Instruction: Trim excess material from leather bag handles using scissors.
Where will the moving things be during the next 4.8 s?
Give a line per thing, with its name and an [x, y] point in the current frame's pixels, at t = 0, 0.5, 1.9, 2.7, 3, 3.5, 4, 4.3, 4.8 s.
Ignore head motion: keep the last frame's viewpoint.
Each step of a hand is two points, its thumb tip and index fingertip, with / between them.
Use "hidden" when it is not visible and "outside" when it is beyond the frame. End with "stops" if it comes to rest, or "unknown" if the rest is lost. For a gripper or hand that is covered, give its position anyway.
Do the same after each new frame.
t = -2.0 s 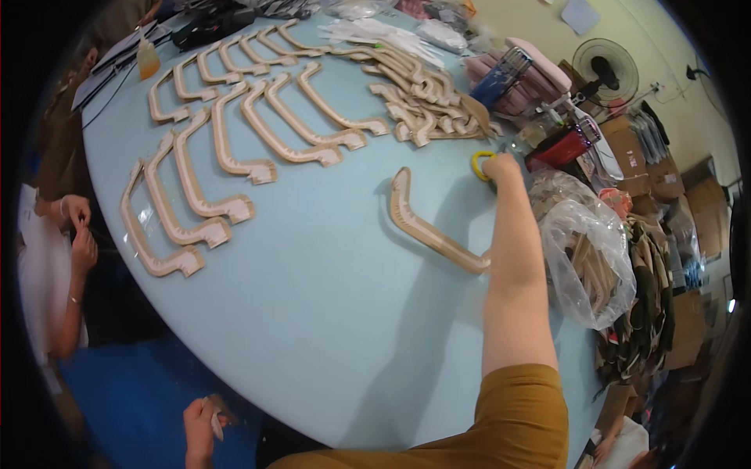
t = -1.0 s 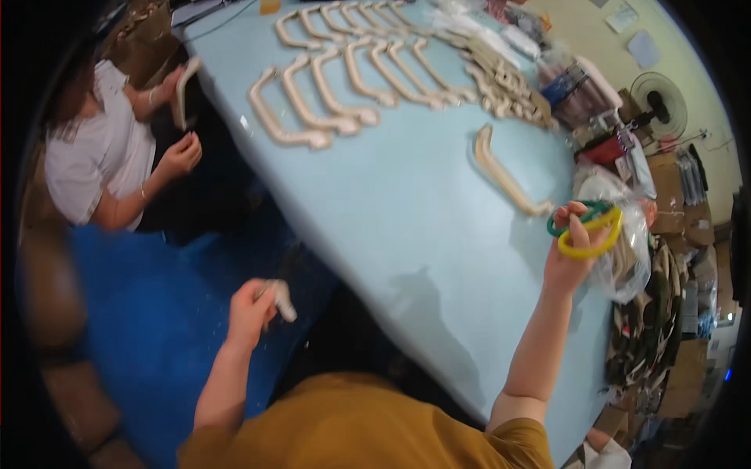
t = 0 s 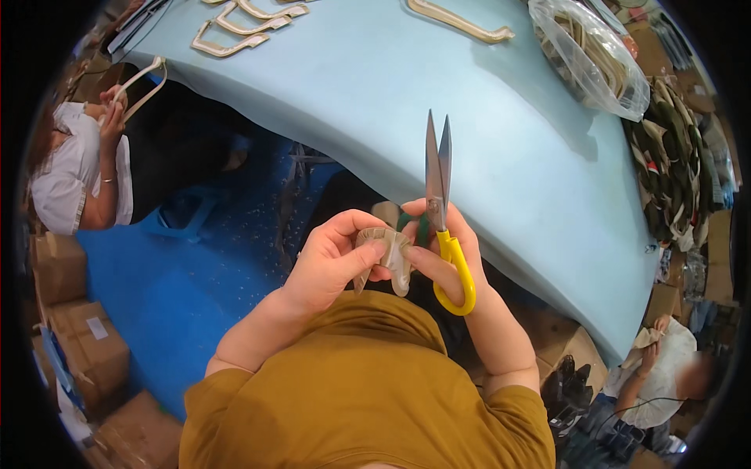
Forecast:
scissors with yellow and green handles: [440, 223] [420, 220] [422, 226] [430, 250] [432, 253] [434, 263] [438, 262] [437, 264] [442, 267]
beige leather bag handle: [387, 250] [384, 258] [382, 261] [365, 236] [365, 236] [361, 240] [356, 261] [356, 261] [365, 270]
left hand: [380, 248]/[386, 233] [367, 256]/[370, 239] [373, 256]/[378, 247] [366, 224]/[366, 213] [367, 231]/[367, 214] [363, 231]/[368, 223] [360, 266]/[362, 248] [363, 271]/[362, 259] [371, 278]/[372, 268]
right hand: [408, 256]/[408, 210] [397, 254]/[389, 216] [398, 258]/[390, 223] [429, 259]/[439, 239] [439, 260]/[440, 243] [440, 265]/[439, 256] [443, 272]/[446, 250] [448, 274]/[448, 256] [460, 267]/[457, 255]

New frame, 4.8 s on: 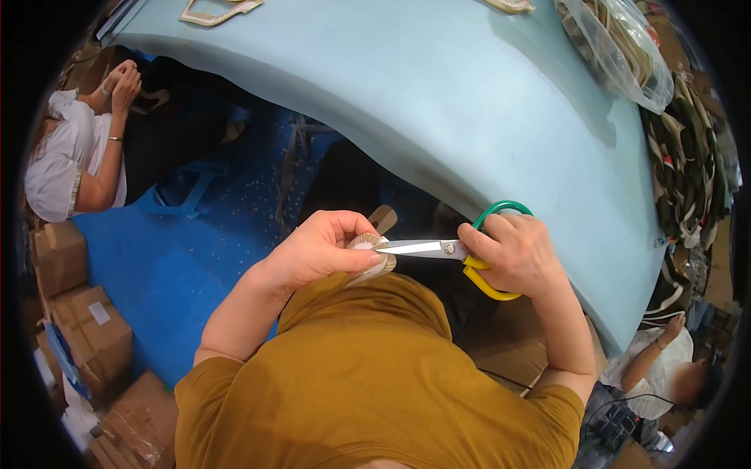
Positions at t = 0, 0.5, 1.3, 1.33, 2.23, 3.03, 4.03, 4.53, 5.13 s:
scissors with yellow and green handles: [456, 249] [459, 252] [433, 197] [431, 197] [443, 202] [470, 177] [459, 190] [475, 210] [465, 226]
beige leather bag handle: [373, 251] [376, 253] [379, 227] [377, 228] [370, 222] [400, 200] [312, 232] [355, 205] [357, 213]
small beige leather scrap: hidden hidden [440, 99] [436, 99] [494, 101] [512, 85] [490, 90] [469, 90] [470, 101]
left hand: [380, 261]/[381, 248] [382, 257]/[384, 248] [376, 209]/[378, 206] [376, 211]/[378, 206] [332, 205]/[369, 239] [373, 269]/[386, 235] [383, 224]/[395, 208] [368, 211]/[374, 187] [371, 222]/[380, 193]
right hand: [474, 250]/[473, 237] [476, 250]/[475, 239] [393, 229]/[397, 193] [392, 229]/[395, 193] [393, 237]/[400, 188] [426, 204]/[435, 159] [419, 214]/[418, 173] [433, 228]/[440, 187] [476, 233]/[482, 213]

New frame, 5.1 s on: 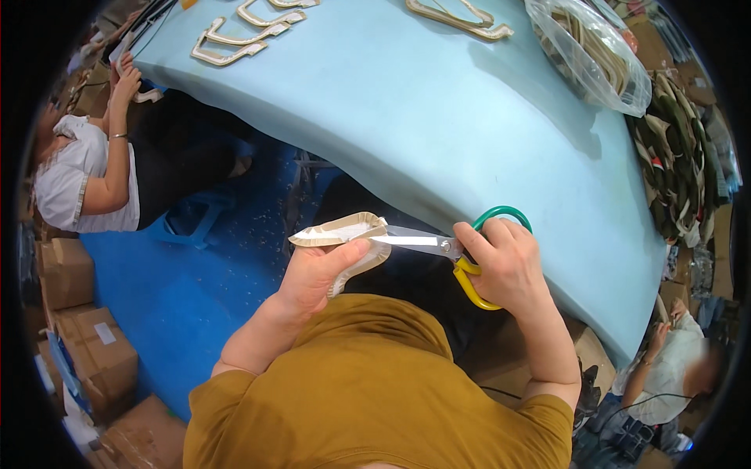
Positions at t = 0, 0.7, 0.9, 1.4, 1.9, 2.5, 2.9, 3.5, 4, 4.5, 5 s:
scissors with yellow and green handles: [452, 247] [453, 254] [461, 241] [451, 222] [435, 222] [424, 213] [441, 220] [441, 251] [437, 264] [449, 270] [426, 227]
beige leather bag handle: [352, 239] [356, 243] [363, 234] [401, 255] [405, 262] [404, 260] [394, 246] [385, 246] [377, 250] [378, 254] [354, 223]
small beige leather scrap: [446, 133] [448, 144] [449, 147] [429, 127] [375, 132] [371, 132] [401, 131] [385, 215] [383, 225] [414, 203] [412, 155]
left hand: [364, 247]/[373, 221] [368, 250]/[375, 229] [371, 240]/[373, 217] [354, 283]/[359, 274] [389, 257]/[398, 239] [385, 257]/[384, 249] [387, 243]/[388, 238] [377, 236]/[381, 228] [374, 244]/[378, 237] [370, 243]/[375, 237] [392, 266]/[400, 262]
right hand: [463, 253]/[465, 234] [470, 254]/[467, 242] [428, 262]/[435, 222] [425, 255]/[418, 203] [422, 258]/[406, 198] [413, 254]/[394, 212] [418, 241]/[414, 202] [449, 257]/[451, 238] [446, 275]/[444, 257] [428, 284]/[437, 261] [418, 244]/[403, 236]

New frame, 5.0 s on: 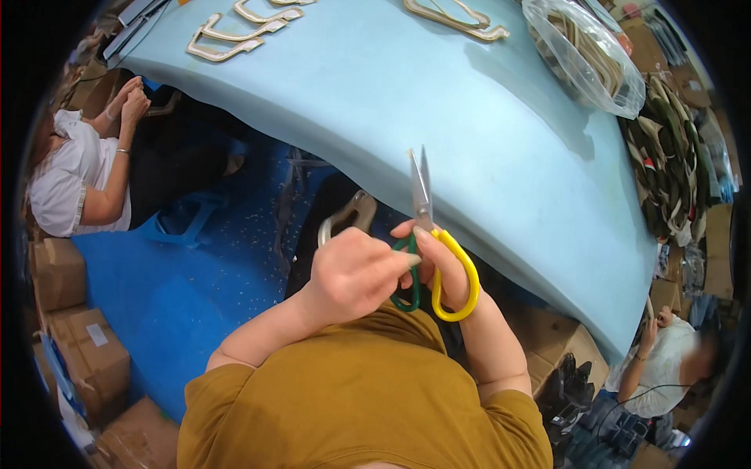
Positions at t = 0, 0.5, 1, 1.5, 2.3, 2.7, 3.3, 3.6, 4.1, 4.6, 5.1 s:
scissors with yellow and green handles: [425, 225] [472, 233] [539, 261] [532, 254] [531, 250] [558, 278] [545, 283] [507, 277] [501, 283] [536, 229] [549, 206]
beige leather bag handle: [352, 220] [416, 273] [416, 258] [412, 246] [371, 196] [495, 92] [549, 129] stops
small beige leather scrap: [411, 154] [488, 135] [585, 188] [559, 182] [551, 184] [583, 220] [555, 221] [509, 210] [479, 184] hidden hidden
left hand: [391, 263]/[400, 259] [321, 261]/[349, 285] [342, 228]/[354, 226] [320, 229]/[339, 218] [369, 229]/[375, 170] [538, 126]/[604, 133] [552, 223]/[551, 213] [499, 213]/[506, 211] [470, 189]/[471, 189] [257, 197]/[262, 194] [345, 98]/[352, 81]
right hand: [416, 242]/[401, 234] [440, 280]/[432, 235] [503, 299]/[511, 261] [501, 273]/[508, 243] [511, 267]/[509, 240] [540, 292]/[539, 269] [533, 309]/[522, 283] [497, 312]/[481, 288] [507, 320]/[479, 307] [536, 261]/[518, 242] [547, 234]/[530, 210]

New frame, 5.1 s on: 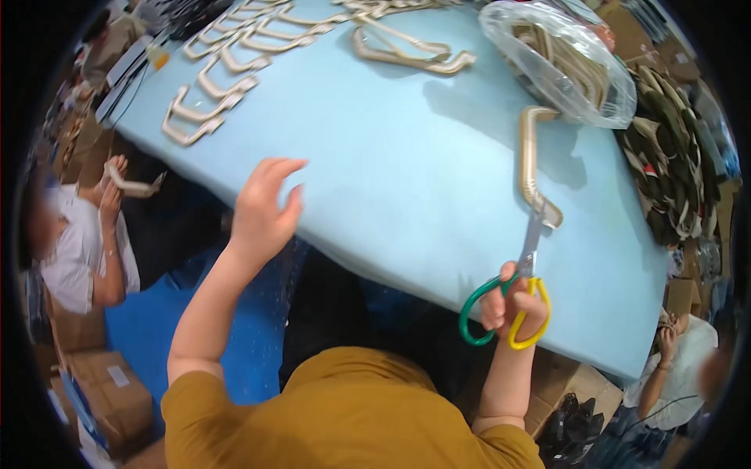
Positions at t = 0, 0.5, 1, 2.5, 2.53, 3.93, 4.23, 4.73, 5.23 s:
scissors with yellow and green handles: [526, 269] [518, 273] [517, 270] [421, 328] [423, 327] [435, 343] [440, 347] [431, 341] [421, 350]
beige leather bag handle: [404, 42] [385, 34] hidden [377, 352] [377, 352] [367, 341] [365, 343] [369, 350] [370, 340]
left hand: [296, 185]/[298, 168] [441, 47]/[433, 41] unknown
right hand: [523, 300]/[505, 275] [512, 302]/[494, 279] [510, 302]/[497, 277] [392, 354]/[388, 325] [392, 354]/[388, 324] [449, 342]/[443, 334] [456, 345]/[450, 339] [392, 360]/[395, 329] [393, 351]/[392, 334]

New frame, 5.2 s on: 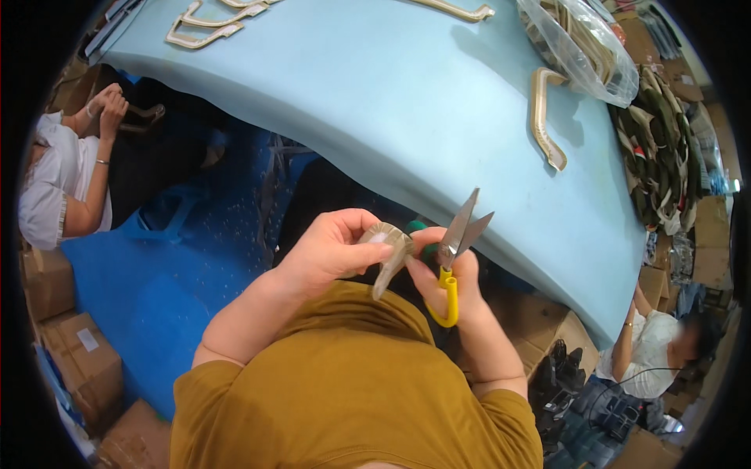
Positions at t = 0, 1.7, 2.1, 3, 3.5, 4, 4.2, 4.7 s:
scissors with yellow and green handles: [446, 258] [462, 252] [466, 224] [468, 200] [452, 224] [430, 236] [463, 217] [460, 213]
beige leather bag handle: [388, 249] [390, 251] [372, 236] [398, 204] [394, 220] [351, 224] [315, 238] [348, 239]
left hand: [387, 247]/[385, 238] [386, 250]/[388, 243] [294, 225]/[326, 270] [367, 264]/[373, 256] [390, 254]/[390, 211] [392, 237]/[393, 226] [388, 237]/[388, 227] [391, 243]/[393, 231]
right hand: [413, 261]/[418, 238] [429, 269]/[436, 228] [405, 242]/[423, 205] [425, 223]/[433, 179] [404, 244]/[416, 213] [392, 244]/[404, 218] [425, 237]/[427, 206] [424, 239]/[423, 206]

